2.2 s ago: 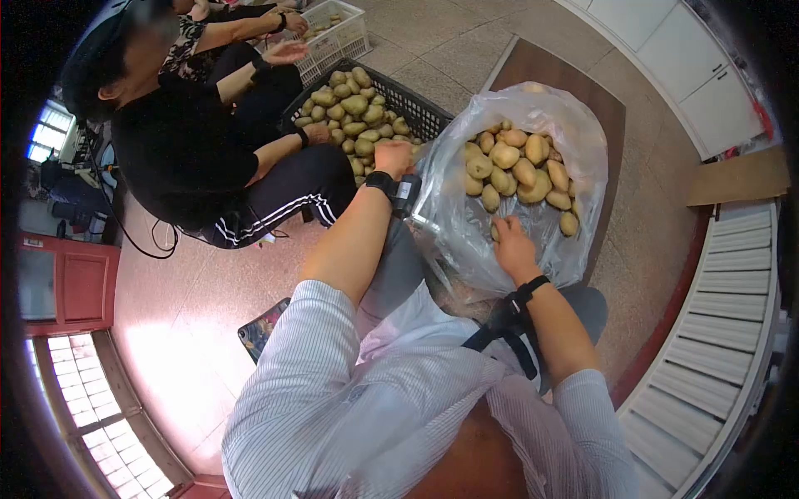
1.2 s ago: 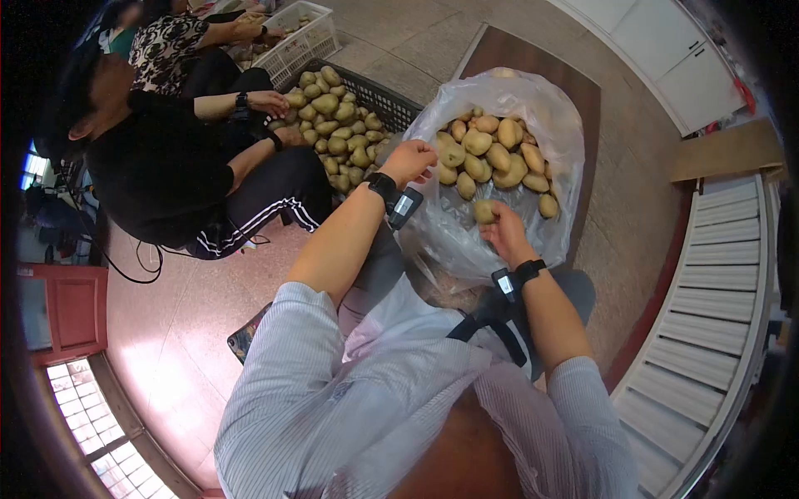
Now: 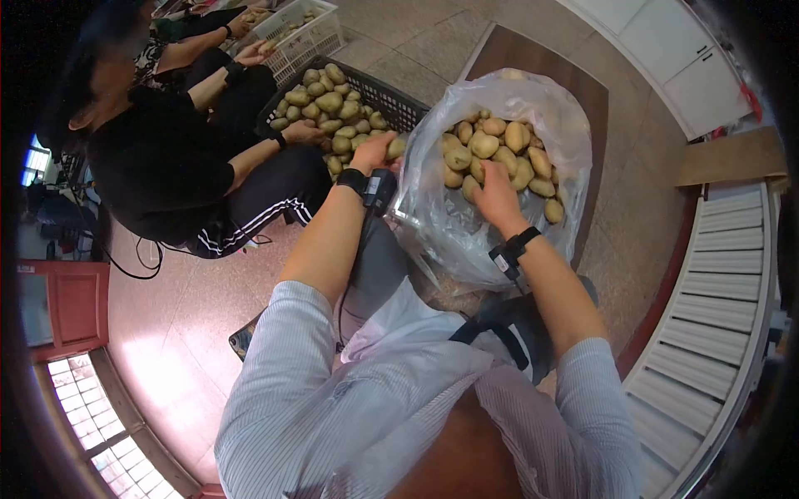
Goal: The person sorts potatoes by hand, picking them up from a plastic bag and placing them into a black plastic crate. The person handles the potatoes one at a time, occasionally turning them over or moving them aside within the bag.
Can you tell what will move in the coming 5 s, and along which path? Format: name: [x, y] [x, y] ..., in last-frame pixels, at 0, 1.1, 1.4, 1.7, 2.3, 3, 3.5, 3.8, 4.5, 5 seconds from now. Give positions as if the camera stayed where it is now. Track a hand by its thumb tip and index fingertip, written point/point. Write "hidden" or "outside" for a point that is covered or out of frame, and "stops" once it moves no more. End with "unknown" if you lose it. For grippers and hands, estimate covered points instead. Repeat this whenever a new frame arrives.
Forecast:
plump oval potato: [452, 176] [452, 183] hidden hidden hidden [510, 205] [479, 198] [470, 197] [412, 144] [380, 147]
small oval potato: [471, 188] [471, 203] [471, 207] [480, 211] [480, 210] [480, 210] [479, 210] [478, 210] [476, 210] [474, 218]
left hand: [399, 148]/[399, 142] [368, 160]/[365, 156] [366, 161]/[363, 158] [369, 162]/[363, 163] [364, 160]/[359, 160] [418, 142]/[416, 141] [476, 187]/[472, 178] [477, 192]/[477, 185] [417, 156]/[419, 135] [375, 138]/[374, 142]
right hand: [478, 186]/[484, 165] [460, 181]/[453, 166] [480, 198]/[473, 182] [492, 209]/[484, 191] [499, 215]/[494, 197] [505, 205]/[509, 197] [493, 182]/[475, 200] [487, 177]/[467, 196] [480, 221]/[480, 199] [480, 228]/[476, 210]

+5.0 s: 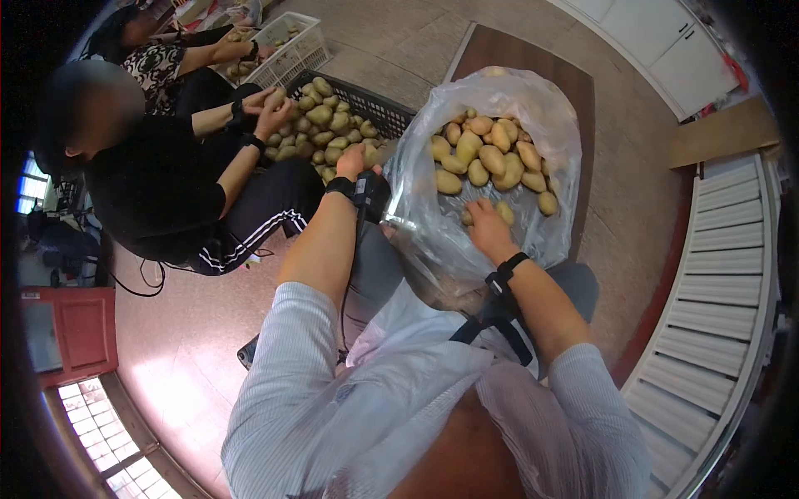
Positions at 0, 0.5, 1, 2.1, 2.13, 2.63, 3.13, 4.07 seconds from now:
small oval potato: [468, 216] [479, 216] [481, 207] [445, 180] [444, 178] [377, 154] [365, 162] hidden
small oblong potato: [504, 213] [504, 213] [504, 213] [504, 213] [504, 213] [501, 211] [498, 219] [484, 207]
left hand: [365, 146]/[365, 150] [359, 166]/[356, 166] [401, 149]/[403, 151] [449, 165]/[451, 172] [445, 163]/[447, 167] [374, 150]/[372, 148] [365, 169]/[351, 166] [408, 160]/[406, 155]
right hand: [475, 226]/[470, 207] [478, 224]/[482, 205] [488, 197]/[481, 200] [454, 191]/[459, 184] [456, 193]/[462, 186] [499, 221]/[500, 202] [501, 228]/[497, 209] [489, 197]/[482, 208]

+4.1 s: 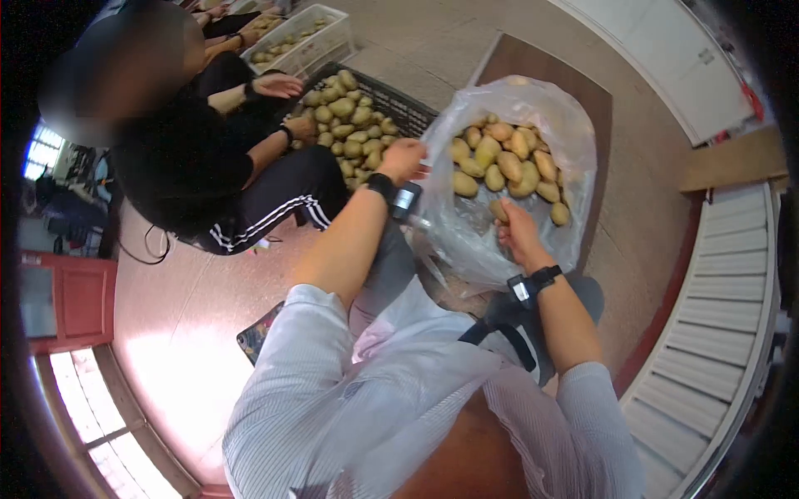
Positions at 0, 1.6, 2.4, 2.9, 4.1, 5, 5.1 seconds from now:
clear plastic bag of potatoes: [507, 181] [509, 178] [505, 176] [503, 173] [496, 195] [501, 202] [500, 204]
left hand: [429, 157]/[427, 153] [412, 153]/[402, 159] [451, 204]/[440, 204] [456, 193]/[451, 197] [443, 226]/[444, 219] [435, 206]/[410, 202] [439, 208]/[416, 199]
right hand: [506, 200]/[497, 211] [579, 218]/[593, 222] [541, 216]/[538, 219] [540, 219]/[534, 222] [532, 258]/[527, 259] [544, 234]/[540, 224] [537, 240]/[532, 230]

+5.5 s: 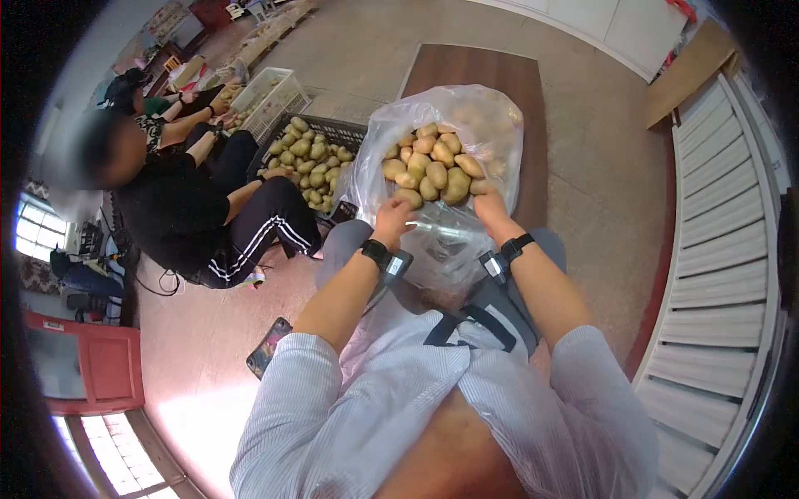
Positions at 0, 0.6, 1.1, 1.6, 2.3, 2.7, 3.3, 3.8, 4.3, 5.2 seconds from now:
long tan potato: [437, 175] [437, 175] [437, 175] [437, 175] [437, 175] [437, 175] [431, 172] [419, 189] [409, 192] [338, 181]
left hand: [409, 202]/[408, 201] [420, 192]/[423, 192] [382, 152]/[392, 154] [372, 151]/[389, 154] [386, 171]/[395, 178] [380, 174]/[388, 180] [386, 175]/[393, 181] [394, 175]/[403, 183] [389, 171]/[401, 182] [318, 180]/[329, 181]
right hand: [478, 197]/[477, 188] [464, 168]/[468, 163] [473, 110]/[483, 115] [453, 157]/[457, 145] [451, 229]/[458, 214] [431, 194]/[433, 173] [429, 181]/[419, 162] [409, 187]/[414, 181] [410, 175]/[409, 195] [411, 209]/[414, 193]

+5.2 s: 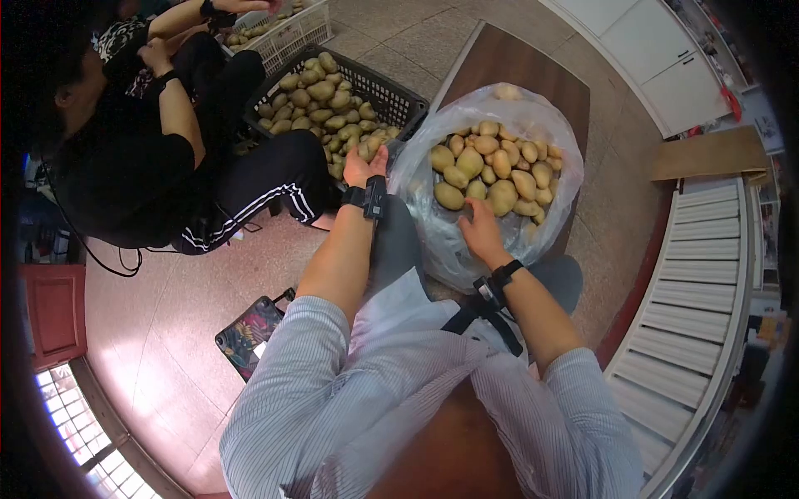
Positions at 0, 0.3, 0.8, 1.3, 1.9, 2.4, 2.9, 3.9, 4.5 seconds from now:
oval yellow-brown potato: [448, 196] [448, 196] [443, 195] [447, 196] [450, 196] [465, 187] [447, 188] [371, 153] hidden
left hand: [352, 145]/[360, 146] [358, 147]/[355, 148] [422, 158]/[427, 160] [444, 176]/[445, 180] [446, 178]/[446, 184] [447, 176]/[448, 183] [443, 172]/[449, 180] [361, 147]/[368, 145] [354, 152]/[353, 152]
right hand: [463, 218]/[469, 200] [463, 202]/[461, 177] [455, 193]/[447, 175] [456, 196]/[454, 178] [468, 192]/[463, 173] [467, 194]/[469, 172] [461, 189]/[458, 185] [450, 214]/[452, 193] [460, 218]/[457, 203]

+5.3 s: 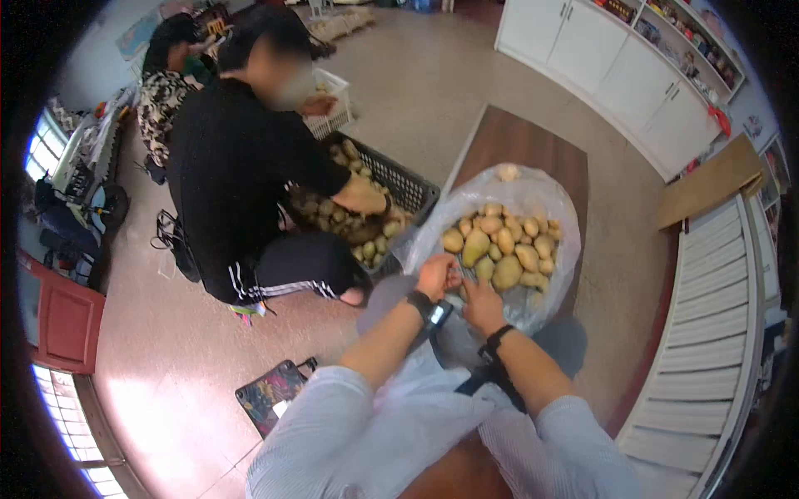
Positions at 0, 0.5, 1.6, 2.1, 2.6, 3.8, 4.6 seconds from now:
oval greenish potato: [464, 291] [481, 288] [422, 243] [381, 240] [370, 233] hidden hidden
small greenish potato: [484, 268] [484, 268] [480, 269] [476, 276] [474, 280] [472, 286] [398, 234]
left hand: [451, 258]/[454, 261] [450, 263]/[452, 267] [410, 232]/[422, 231] [375, 233]/[379, 230] [369, 231]/[372, 231] [470, 272]/[473, 274] [398, 233]/[397, 227]
right hand: [470, 304]/[468, 283] [479, 293]/[485, 278] [480, 278]/[487, 260] [481, 283]/[481, 265] [479, 286]/[475, 270] [482, 285]/[475, 276] [501, 298]/[498, 296]

